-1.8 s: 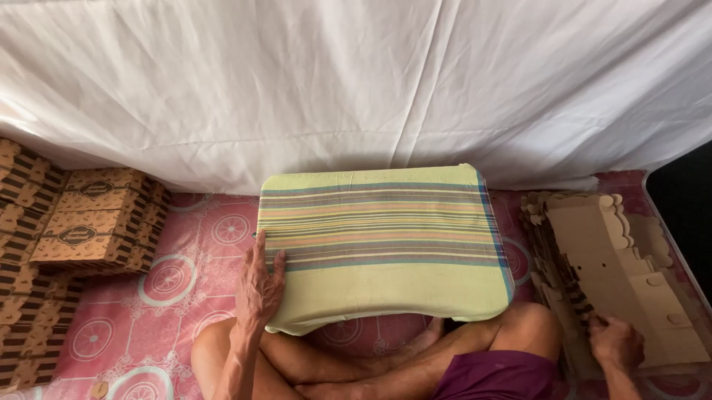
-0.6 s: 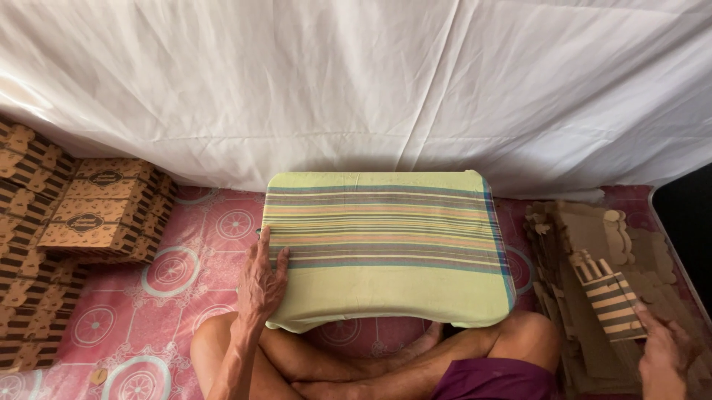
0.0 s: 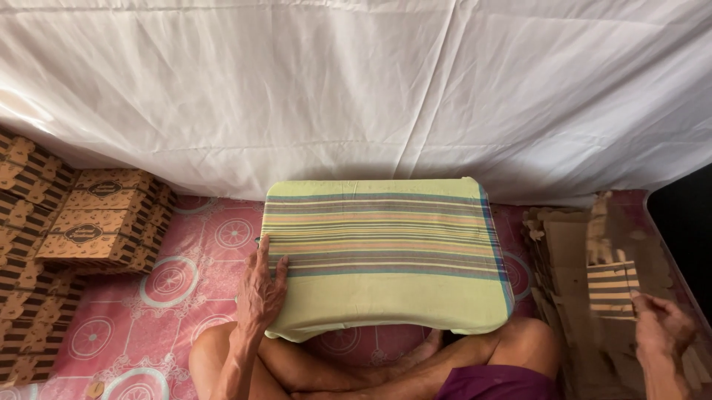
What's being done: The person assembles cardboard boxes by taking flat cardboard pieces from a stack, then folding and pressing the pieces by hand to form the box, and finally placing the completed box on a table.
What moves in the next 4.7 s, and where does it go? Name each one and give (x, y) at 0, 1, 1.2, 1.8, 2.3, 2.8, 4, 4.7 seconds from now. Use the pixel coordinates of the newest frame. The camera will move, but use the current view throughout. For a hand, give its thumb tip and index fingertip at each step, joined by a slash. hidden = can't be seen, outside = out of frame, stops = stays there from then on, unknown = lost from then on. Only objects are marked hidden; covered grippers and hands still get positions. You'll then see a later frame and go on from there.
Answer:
printed brown cardboard box blank: (610, 278) (549, 291) (546, 298) (622, 267) (632, 264) (636, 241) (378, 268) (375, 268)
flat brown cardboard box blank: hidden hidden hidden (601, 273) (579, 281) (547, 278) stops
left hand: (286, 260)/(266, 236) (288, 258)/(268, 232) (288, 258)/(268, 231) (288, 259)/(267, 233) (286, 259)/(265, 233) (284, 259)/(264, 234) (283, 294)/(274, 272) (338, 388)/(341, 368)
right hand: (639, 298)/(646, 298) (568, 309)/(567, 299) (553, 303)/(557, 294) (624, 289)/(626, 281) (657, 301)/(666, 290) (661, 284)/(674, 270) (355, 307)/(361, 271) (434, 254)/(440, 255)

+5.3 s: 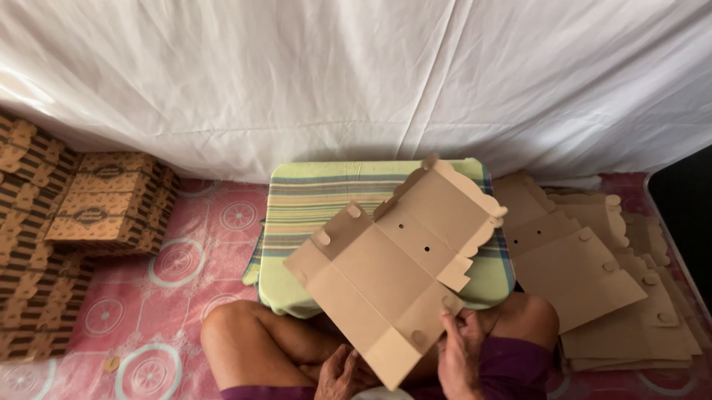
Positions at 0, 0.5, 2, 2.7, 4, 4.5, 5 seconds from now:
printed brown cardboard box blank: (392, 258) (366, 250) (373, 242) (373, 240) (375, 255) (376, 252) (378, 232)
left hand: (357, 351)/(364, 356) (367, 363)/(368, 349) (329, 271)/(332, 254) (324, 305)/(334, 274) (303, 303)/(321, 285) (291, 246)/(310, 244) (320, 200)/(311, 207)
right hand: (447, 317)/(445, 313) (337, 361)/(342, 354) (410, 281)/(408, 268) (408, 301)/(404, 274) (439, 296)/(414, 279) (428, 229)/(407, 231) (414, 194)/(412, 197)

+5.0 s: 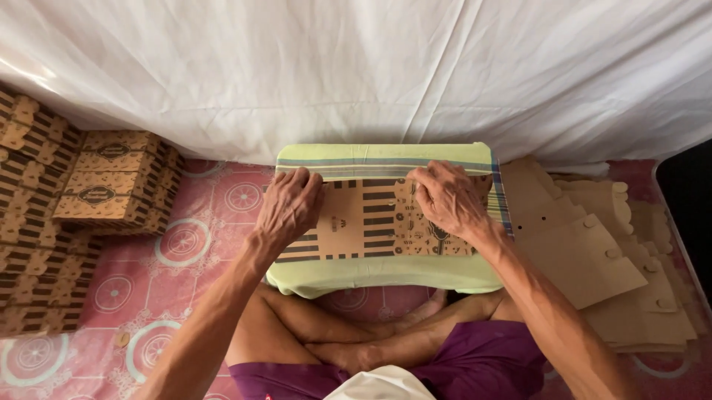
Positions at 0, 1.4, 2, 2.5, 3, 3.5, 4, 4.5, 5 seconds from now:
printed brown cardboard box blank: (380, 218) (384, 238) stops
left hand: (325, 183)/(315, 191) (337, 196)/(328, 197) (368, 245)/(362, 212) (369, 245)/(363, 212) (367, 241)/(363, 210) (384, 244)/(378, 212) (352, 259)/(341, 225) (355, 260)/(359, 228) (344, 226)/(336, 196)
right hand: (419, 181)/(416, 184) (385, 198)/(394, 198) (407, 212)/(410, 194) (445, 192)/(454, 187) (397, 236)/(401, 212) (414, 234)/(416, 205) (417, 234)/(418, 205) (411, 244)/(410, 209) (411, 243)/(409, 209)

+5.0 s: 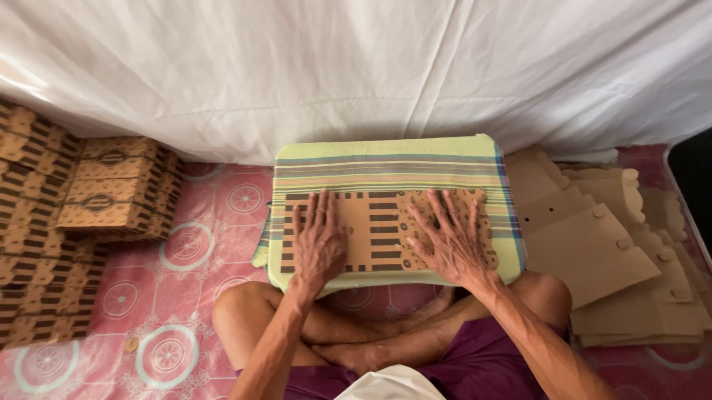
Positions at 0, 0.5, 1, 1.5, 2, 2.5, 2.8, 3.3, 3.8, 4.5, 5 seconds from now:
left hand: (342, 224)/(333, 195) (341, 225)/(334, 197) (352, 231)/(345, 198) (351, 233)/(342, 199) (352, 231)/(342, 198) (363, 231)/(353, 200) (365, 230)/(355, 199) (363, 233)/(353, 201) (364, 233)/(355, 200) (382, 230)/(372, 201) (404, 232)/(395, 202)
right hand: (412, 240)/(409, 205) (411, 239)/(410, 206) (366, 231)/(366, 200) (429, 231)/(439, 195) (474, 227)/(475, 197) (414, 249)/(421, 214) (404, 282)/(406, 241) (402, 238)/(411, 203) (417, 304)/(420, 266) (417, 222)/(415, 193) (431, 222)/(430, 193)

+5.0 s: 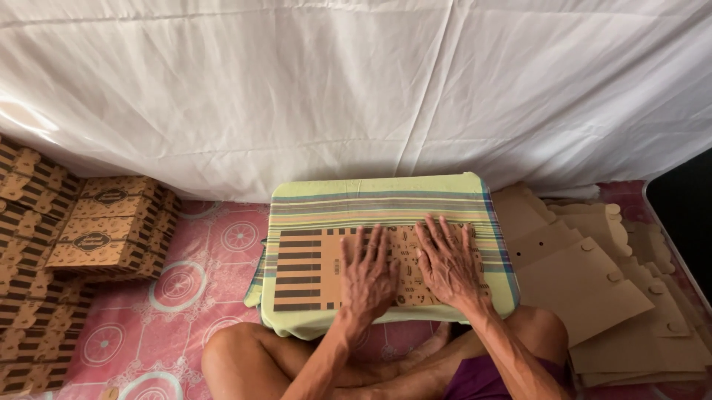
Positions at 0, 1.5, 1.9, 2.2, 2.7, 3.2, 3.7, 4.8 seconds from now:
left hand: (395, 261)/(385, 233) (302, 263)/(290, 233) (302, 265)/(287, 235) (299, 266)/(283, 236) (295, 265)/(283, 235) (415, 270)/(408, 239) (371, 258)/(364, 227) (405, 264)/(400, 234)
right hand: (420, 251)/(417, 223) (379, 262)/(389, 229) (417, 260)/(432, 220) (457, 260)/(474, 222) (408, 259)/(413, 222) (421, 253)/(413, 227) (411, 259)/(422, 226) (424, 252)/(420, 229)

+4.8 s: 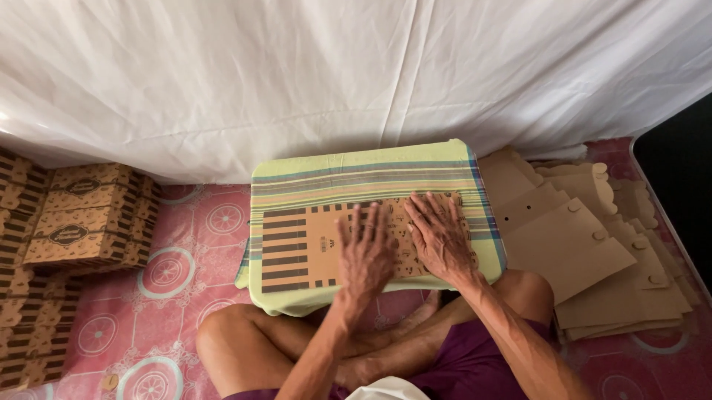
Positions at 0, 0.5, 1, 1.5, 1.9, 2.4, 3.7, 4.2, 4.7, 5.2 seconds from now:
left hand: (391, 239)/(384, 209) (274, 240)/(268, 216) (432, 289)/(398, 240) (318, 286)/(301, 252) (392, 283)/(369, 249) (376, 226)/(369, 199) (288, 240)/(279, 211) stops
right hand: (409, 226)/(404, 202) (401, 231)/(404, 201) (406, 235)/(408, 199) (410, 229)/(410, 198) (399, 244)/(401, 205) (407, 234)/(400, 204) (384, 238)/(393, 201) (448, 228)/(453, 192) (347, 290)/(352, 235) (390, 294)/(397, 254)

